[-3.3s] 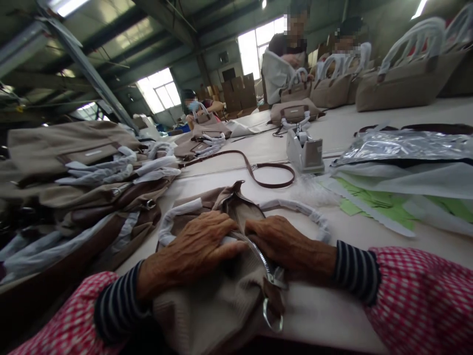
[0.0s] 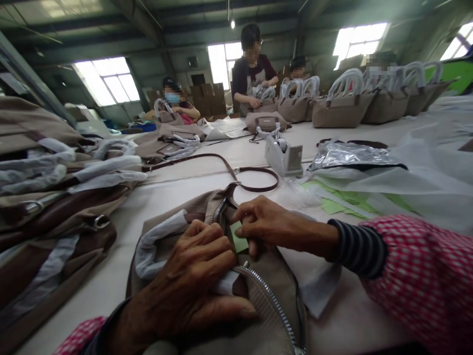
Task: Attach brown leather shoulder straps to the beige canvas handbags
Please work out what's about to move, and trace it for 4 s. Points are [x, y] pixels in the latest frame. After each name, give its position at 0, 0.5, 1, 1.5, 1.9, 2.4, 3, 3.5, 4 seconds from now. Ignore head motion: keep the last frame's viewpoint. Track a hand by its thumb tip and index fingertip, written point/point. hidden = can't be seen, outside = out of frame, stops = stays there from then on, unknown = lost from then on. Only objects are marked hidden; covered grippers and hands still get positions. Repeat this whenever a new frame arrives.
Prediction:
beige canvas handbag: [218, 286] [217, 292] [225, 279] [227, 283] [221, 290] [216, 284] [214, 278] [216, 258] [214, 258]
left hand: [260, 316]/[246, 269] [259, 319]/[235, 281] [261, 325]/[241, 279] [259, 335]/[242, 286] [261, 345]/[236, 291] [244, 350]/[216, 297] [228, 224]/[214, 229] [222, 221]/[228, 217] [225, 217]/[224, 222]
right hand: [238, 233]/[236, 233] [232, 235]/[238, 243] unknown

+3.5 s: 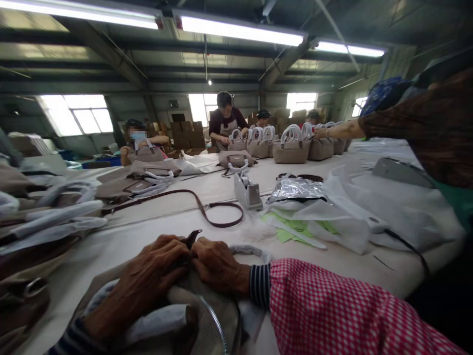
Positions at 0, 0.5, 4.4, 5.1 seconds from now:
beige canvas handbag: [174, 311] [171, 311] [159, 290] [173, 320]
coiled brown leather strap: hidden hidden [246, 132] [210, 236]
coiled brown leather strap: hidden hidden [256, 130] [220, 211]
left hand: [183, 265]/[190, 260] [187, 260]/[186, 266] [180, 261]/[189, 264] [184, 265]/[185, 270]
right hand: [192, 263]/[192, 262] [194, 261]/[190, 260] [258, 121]/[258, 114] [220, 196]/[214, 195]

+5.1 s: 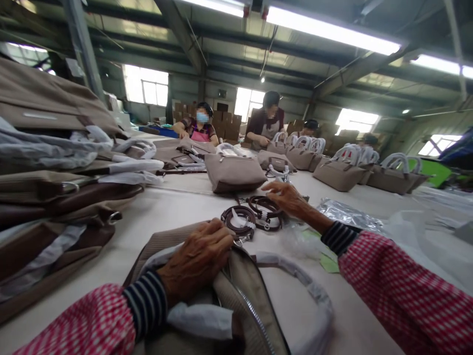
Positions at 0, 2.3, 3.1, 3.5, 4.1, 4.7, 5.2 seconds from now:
beige canvas handbag: [211, 301] [200, 305] hidden hidden [208, 312] [206, 307] [206, 314]
coiled brown leather strap: [238, 223] [238, 223] [238, 223] [238, 223] [238, 223] [238, 223] [258, 242]
right hand: [267, 196]/[260, 193] [318, 251]/[323, 260] outside [332, 285]/[333, 290] [317, 273]/[319, 275] [277, 260]/[275, 261] [281, 262]/[279, 266]

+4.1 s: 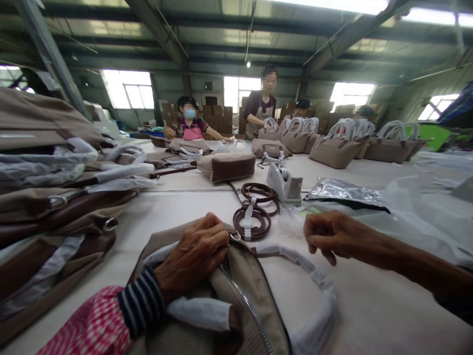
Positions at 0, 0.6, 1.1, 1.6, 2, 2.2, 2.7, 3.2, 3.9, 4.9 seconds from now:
beige canvas handbag: [211, 296] [209, 291] [209, 297] [214, 290] [214, 300] [213, 302] [215, 311] [213, 309] [213, 308] [209, 322]
coiled brown leather strap: [251, 221] [251, 221] [253, 227] [250, 217] [247, 216] [247, 228] [243, 232] [249, 229] [249, 230] [247, 238]
left hand: [225, 247]/[221, 254] [224, 251]/[223, 255] [227, 248]/[222, 255] [229, 247]/[225, 256] [225, 244]/[224, 248] [226, 245]/[224, 249] [231, 247]/[227, 251] [232, 250]/[229, 252] [232, 249]/[231, 252] [228, 249]/[225, 254]
right hand: [311, 247]/[314, 249] [274, 241]/[273, 242] [278, 243]/[276, 246] [260, 231]/[260, 233] [259, 232]/[259, 234] [271, 242]/[273, 246] [262, 249]/[266, 255] [270, 244]/[276, 253] [270, 244]/[275, 252] [244, 276]/[249, 280]

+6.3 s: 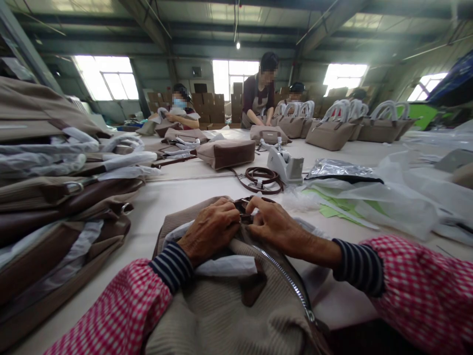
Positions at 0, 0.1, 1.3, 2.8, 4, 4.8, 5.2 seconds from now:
beige canvas handbag: [233, 281] [233, 280] [231, 278] [226, 275] [229, 281] [225, 280] [225, 276]
coiled brown leather strap: [255, 207] [256, 207] [247, 205] [252, 200] [253, 205] [247, 205] [237, 205]
left hand: [239, 223]/[235, 231] [240, 223]/[236, 230] [236, 211]/[233, 221] [227, 222]/[228, 228] [236, 221]/[242, 221] [235, 218]/[239, 220] [234, 216]/[235, 217]
right hand: [253, 229]/[247, 219] [252, 227]/[246, 216] [260, 223]/[263, 228] [244, 223]/[244, 224] [276, 224]/[272, 225] [258, 204]/[264, 210] [230, 197]/[240, 205]

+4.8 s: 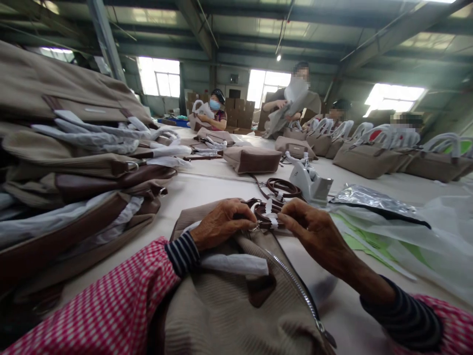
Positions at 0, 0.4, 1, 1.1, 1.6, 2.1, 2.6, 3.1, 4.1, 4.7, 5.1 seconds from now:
beige canvas handbag: [236, 281] [237, 277] [239, 275] [239, 275] [239, 276] [238, 272] [237, 270] [242, 281] [242, 303] [247, 292] [237, 304]
coiled brown leather strap: [269, 215] [260, 212] [259, 211] [259, 211] [258, 211] [261, 209] [269, 209] [277, 215] [276, 223] [276, 227] [278, 229]
left hand: [255, 224]/[257, 227] [255, 222]/[255, 223] [256, 220]/[257, 221] [256, 220]/[258, 221] [255, 218]/[257, 220] [255, 220]/[256, 224] [251, 221]/[248, 228] [261, 223]/[264, 224] [252, 236]/[254, 252] [244, 235]/[247, 253] [211, 262]/[241, 270]
right hand: [281, 216]/[285, 224] [256, 203]/[262, 212] [256, 214]/[256, 218] [257, 212]/[258, 219] [255, 212]/[259, 220] [255, 216]/[257, 221] [252, 217]/[257, 226] [293, 216]/[284, 213] [259, 252]/[261, 256] [260, 262]/[261, 264] [272, 265]/[257, 263]

